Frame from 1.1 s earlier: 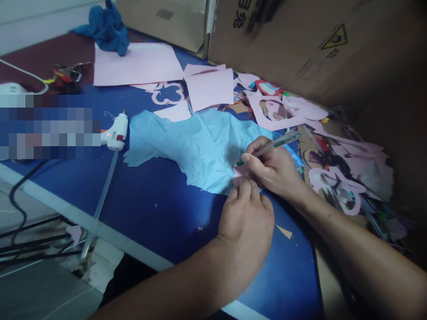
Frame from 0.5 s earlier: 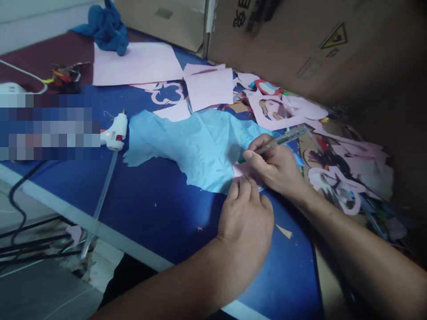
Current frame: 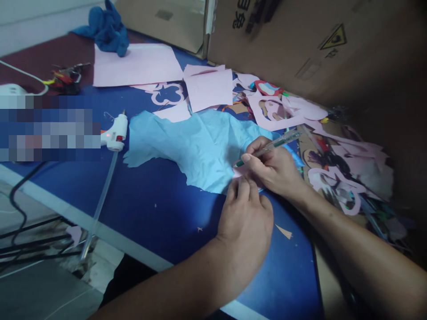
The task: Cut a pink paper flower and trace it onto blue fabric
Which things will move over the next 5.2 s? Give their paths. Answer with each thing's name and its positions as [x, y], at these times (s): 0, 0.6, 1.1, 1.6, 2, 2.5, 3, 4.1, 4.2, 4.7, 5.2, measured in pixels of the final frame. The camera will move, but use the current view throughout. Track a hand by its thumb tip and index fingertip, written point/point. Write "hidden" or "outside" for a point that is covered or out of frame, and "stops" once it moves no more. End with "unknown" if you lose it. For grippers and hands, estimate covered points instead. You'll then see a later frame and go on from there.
clear pen with green tip: [267, 148] [266, 145] [266, 146] [268, 143] [271, 142] [271, 143] [272, 141] stops
right hand: [242, 156]/[249, 170] [242, 151]/[252, 168] [242, 152]/[249, 166] [243, 149]/[251, 165] [244, 149]/[254, 167] [245, 149]/[253, 165] [247, 148]/[259, 167] [250, 147]/[258, 163] [249, 147]/[258, 163] [250, 146]/[259, 164] [251, 144]/[256, 160]

